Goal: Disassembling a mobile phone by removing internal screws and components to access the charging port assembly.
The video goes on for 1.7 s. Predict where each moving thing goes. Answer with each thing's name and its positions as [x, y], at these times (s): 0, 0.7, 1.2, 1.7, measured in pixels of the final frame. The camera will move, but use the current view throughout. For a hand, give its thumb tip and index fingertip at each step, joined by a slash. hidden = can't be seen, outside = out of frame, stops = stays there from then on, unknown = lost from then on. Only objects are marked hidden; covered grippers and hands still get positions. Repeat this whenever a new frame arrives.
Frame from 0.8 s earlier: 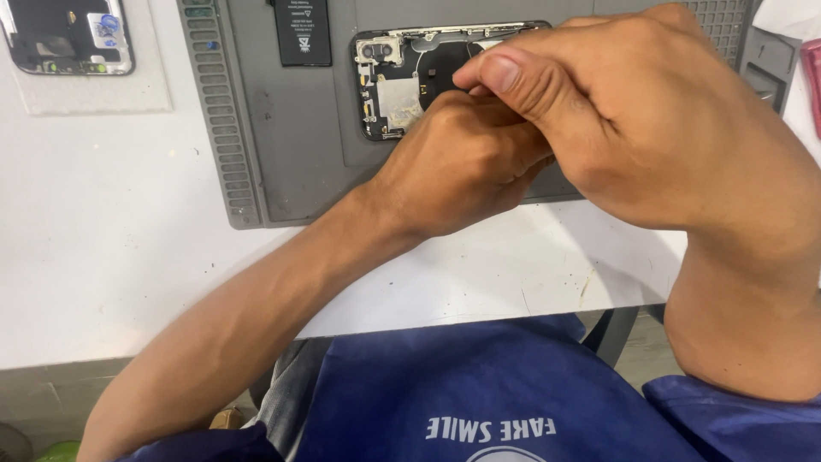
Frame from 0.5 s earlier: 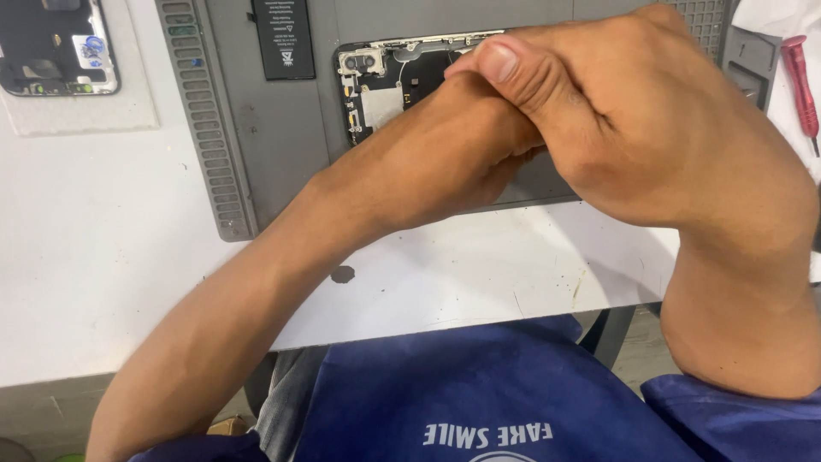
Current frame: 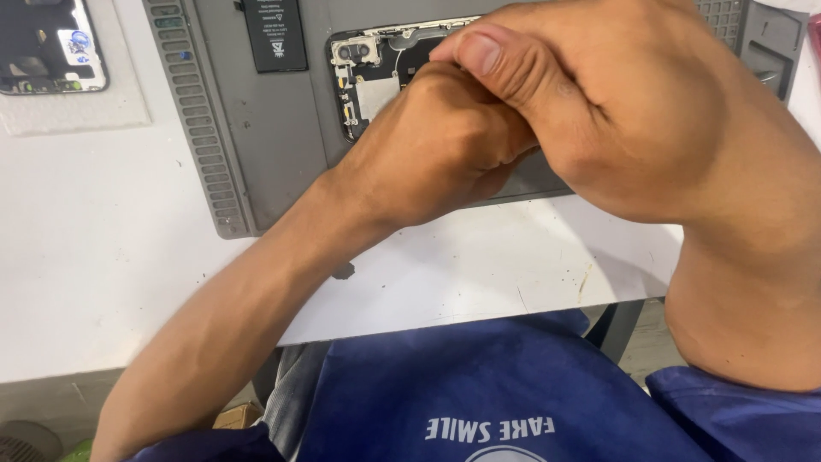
left hand: [478, 146]/[480, 165] [478, 149]/[474, 158] [508, 136]/[475, 152] [478, 148]/[497, 4]
right hand: [479, 33]/[472, 110] [456, 34]/[420, 59] [453, 42]/[415, 64] outside

